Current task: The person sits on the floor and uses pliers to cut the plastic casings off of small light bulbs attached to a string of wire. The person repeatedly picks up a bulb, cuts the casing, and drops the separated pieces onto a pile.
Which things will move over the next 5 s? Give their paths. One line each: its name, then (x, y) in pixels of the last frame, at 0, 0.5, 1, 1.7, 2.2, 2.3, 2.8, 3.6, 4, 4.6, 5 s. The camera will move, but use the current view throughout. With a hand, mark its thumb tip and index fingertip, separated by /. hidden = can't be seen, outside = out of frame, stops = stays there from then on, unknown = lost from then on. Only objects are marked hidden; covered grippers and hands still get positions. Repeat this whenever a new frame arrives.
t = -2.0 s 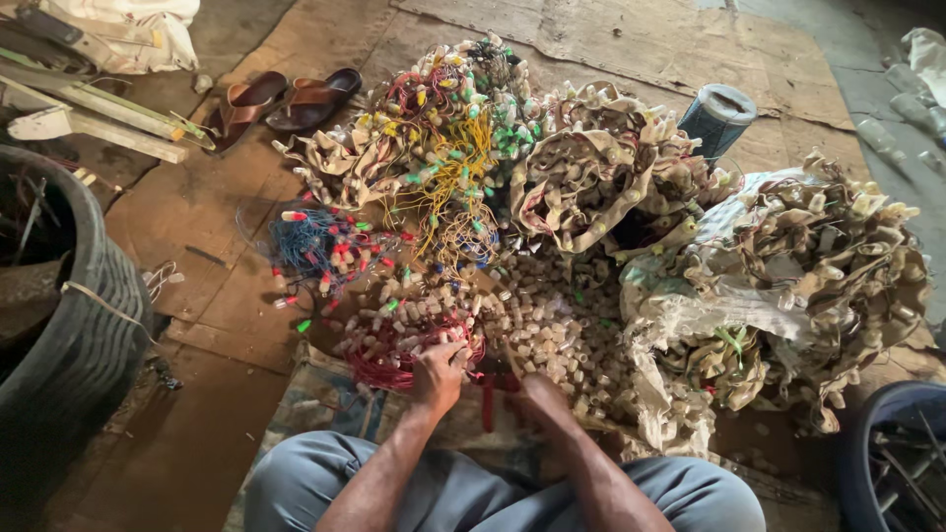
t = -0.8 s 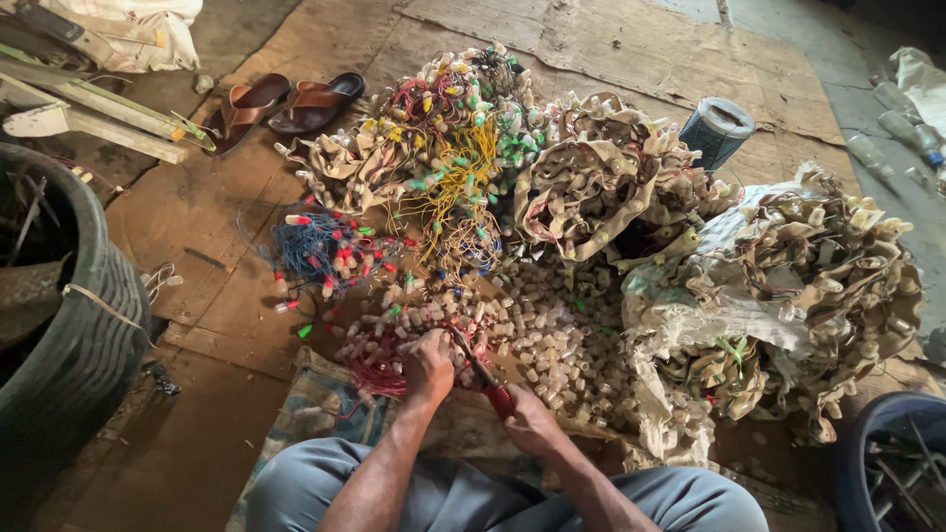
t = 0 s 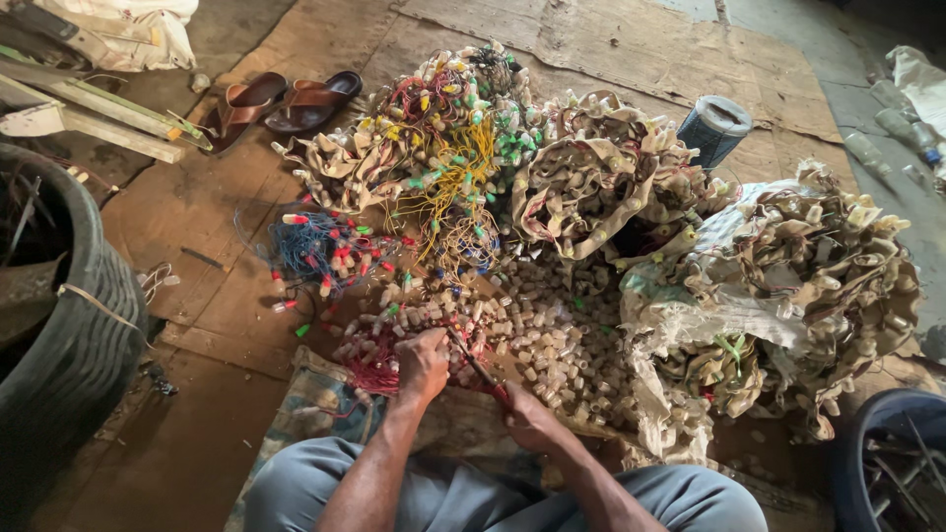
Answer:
red-handled pliers: (485, 377) (486, 368) (513, 375) (515, 393) stops
red wire string of small bulbs: (393, 361) (391, 358) (417, 353) (421, 320) (420, 338) (418, 340) (419, 340) (419, 343) (418, 344) (417, 347) (409, 348)
left hand: (443, 341)/(443, 341) (447, 337)/(448, 335) (447, 400)/(452, 402) (401, 317)/(410, 314) (465, 368)/(471, 355) (467, 369)/(470, 360) (469, 367)/(468, 367) (460, 367)/(470, 350) (470, 371)/(476, 351) (463, 360)/(463, 352) (451, 357)/(452, 339)
right hand: (517, 418)/(496, 398) (488, 400)/(491, 409) (507, 390)/(503, 393) (494, 372)/(501, 348) (478, 353)/(470, 362) (482, 352)/(474, 363) (482, 352)/(476, 361) (485, 366)/(478, 352) (478, 374)/(479, 348) (514, 358)/(514, 359) (530, 352)/(537, 337)

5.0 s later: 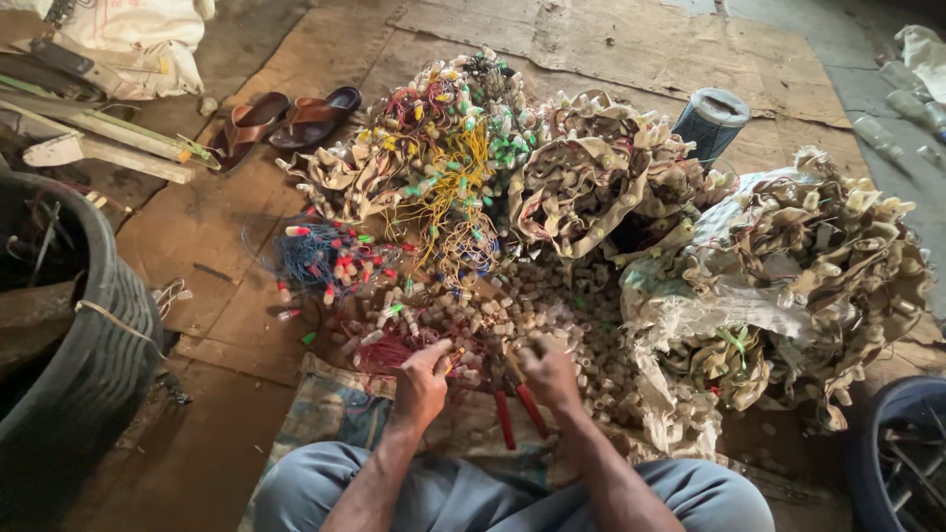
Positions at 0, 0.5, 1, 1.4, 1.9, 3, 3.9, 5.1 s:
red-handled pliers: (506, 389) (498, 392) (469, 414) (467, 402) (472, 395) (498, 371) (506, 389) (506, 389)
red wire string of small bulbs: (405, 350) (410, 351) (409, 353) (409, 350) (409, 351) (409, 355) (411, 334) (403, 379)
left hand: (447, 358)/(446, 341) (443, 351)/(444, 346) (434, 343)/(432, 340) (440, 347)/(440, 342) (441, 358)/(445, 346) (443, 358)/(441, 353) (417, 334)/(412, 321) (440, 344)/(440, 324)
right hand: (525, 351)/(532, 336) (496, 404)/(500, 403) (483, 452)/(471, 421) (477, 450)/(478, 429) (482, 436)/(482, 422) (495, 382)/(494, 401) (503, 366)/(518, 342) (482, 382)/(485, 363)

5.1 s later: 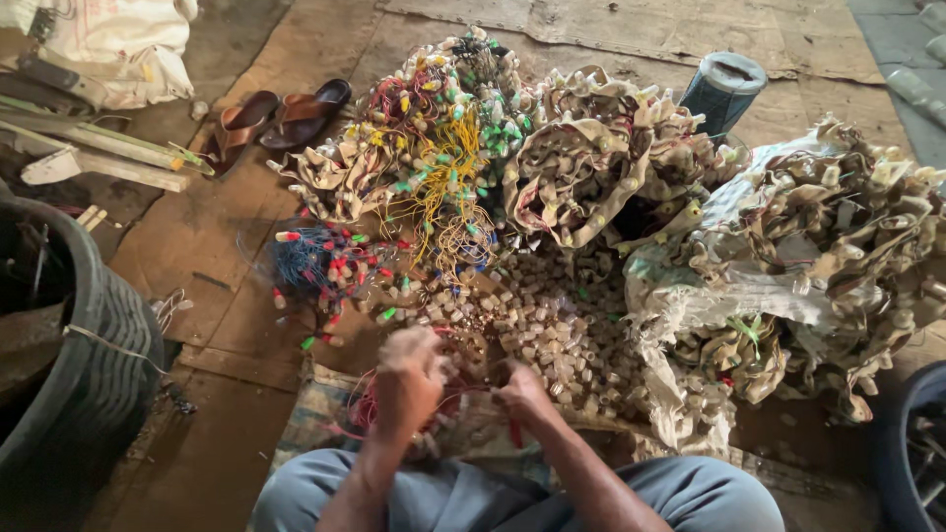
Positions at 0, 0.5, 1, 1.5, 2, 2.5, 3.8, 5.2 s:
red-handled pliers: (506, 390) (506, 390) (506, 390) (506, 390) (506, 390) (506, 390) (511, 402) (481, 390)
left hand: (437, 357)/(435, 336) (476, 369)/(477, 358) (471, 373)/(476, 358) (470, 370)/(474, 359) (472, 371)/(475, 358) (468, 373)/(468, 341) (462, 354)/(460, 344) (451, 345)/(448, 335)
right hand: (484, 392)/(488, 371) (495, 355)/(488, 365) (494, 365)/(491, 358) (500, 361)/(495, 352) (491, 362)/(484, 364) (498, 361)/(491, 362) (509, 404)/(531, 402) (480, 407)/(485, 416)

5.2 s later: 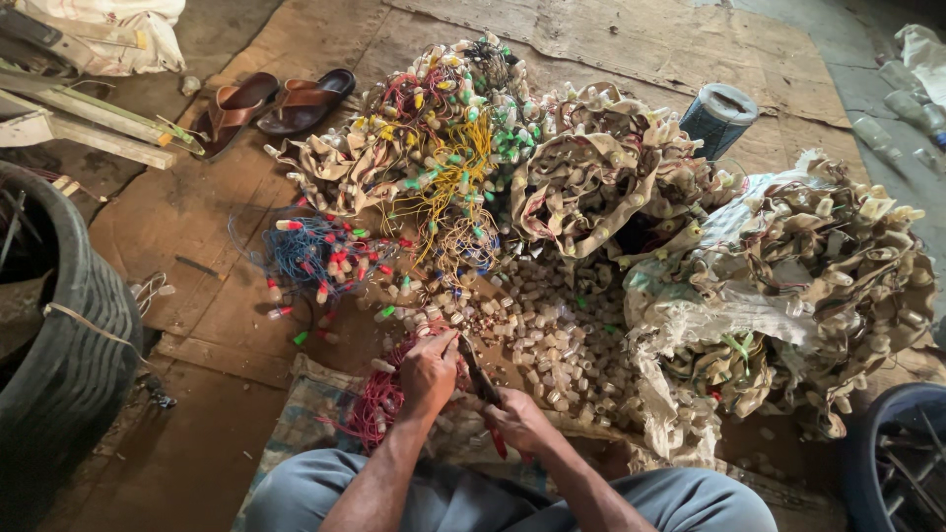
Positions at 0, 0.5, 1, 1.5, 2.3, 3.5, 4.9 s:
red-handled pliers: (483, 387) (487, 381) (508, 381) (496, 403) (499, 409) (499, 409) (472, 380)
left hand: (455, 340)/(453, 330) (456, 340)/(455, 331) (441, 328)/(444, 324) (443, 326)/(444, 324) (470, 368)/(475, 362) (467, 367)/(468, 346) (438, 328)/(437, 318)
right hand: (478, 404)/(482, 413) (471, 405)/(486, 405) (496, 382)/(500, 394) (490, 400)/(499, 388) (497, 367)/(495, 358) (497, 359)/(489, 360) (489, 426)/(474, 403)

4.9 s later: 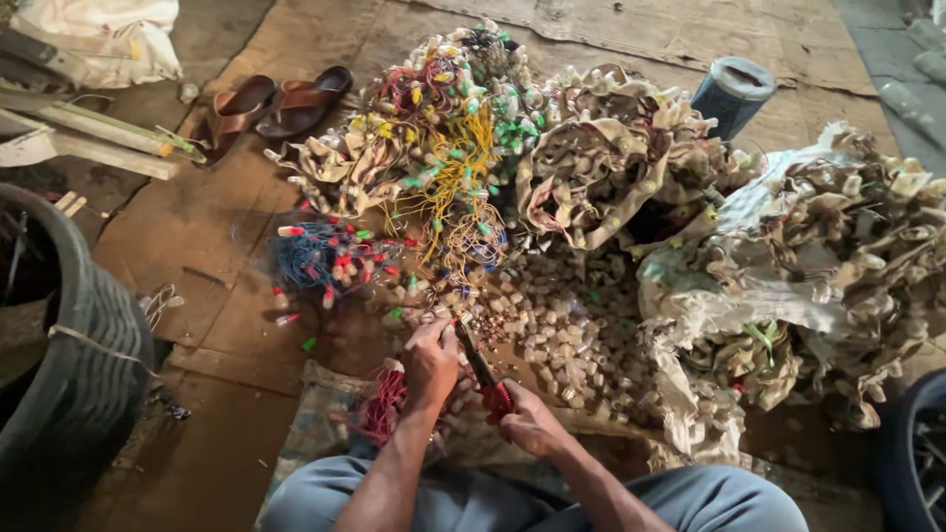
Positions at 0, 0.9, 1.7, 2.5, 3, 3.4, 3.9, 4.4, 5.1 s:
red-handled pliers: (485, 378) (485, 385) (484, 386) (483, 389) (490, 379) (511, 378) (501, 399) (507, 408) (507, 408)
red wire string of small bulbs: (392, 402) (396, 402) (394, 402) (395, 401) (397, 399) (400, 399) (412, 387) stops
left hand: (449, 327)/(447, 317) (441, 343)/(448, 333) (442, 350)/(447, 347) (444, 348)/(448, 346) (448, 338)/(452, 332) (460, 342)/(459, 330) (428, 319)/(428, 308) (486, 375)/(489, 361) (485, 372)/(485, 351)
right hand: (504, 424)/(488, 401) (511, 437)/(498, 415) (487, 417)/(500, 411) (495, 417)/(496, 422) (494, 398)/(488, 399) (509, 390)/(516, 401) (499, 405)/(510, 405) (504, 362)/(500, 373) (510, 365)/(506, 351)

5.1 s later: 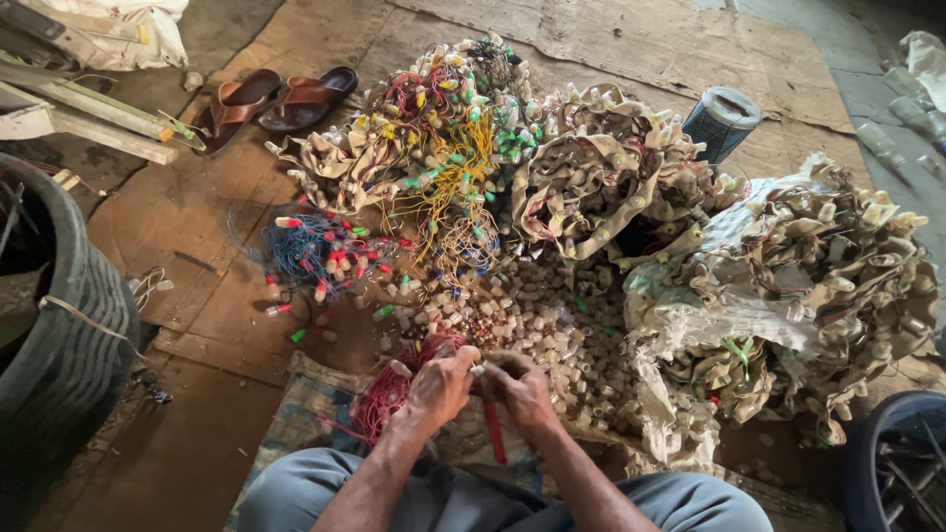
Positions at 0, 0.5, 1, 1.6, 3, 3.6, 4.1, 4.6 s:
red-handled pliers: (491, 411) (491, 411) (491, 411) (491, 411) (482, 385) (483, 383) (486, 374) (498, 385)
red wire string of small bulbs: (398, 387) (400, 385) (398, 389) (391, 394) (381, 399) (382, 397) (389, 391) (395, 394)
left hand: (472, 373)/(473, 353) (465, 379)/(474, 359) (464, 380)/(469, 368) (461, 361)/(463, 362) (440, 336)/(440, 330) (445, 344)/(444, 336) (441, 333)/(441, 325) (433, 337)/(430, 331)
right hand: (497, 367)/(493, 354) (481, 370)/(476, 363) (479, 377)/(480, 370) (497, 359)/(493, 367) (496, 422)/(492, 409) (485, 414)/(495, 406) (481, 396)/(486, 402) (492, 395)/(495, 408)

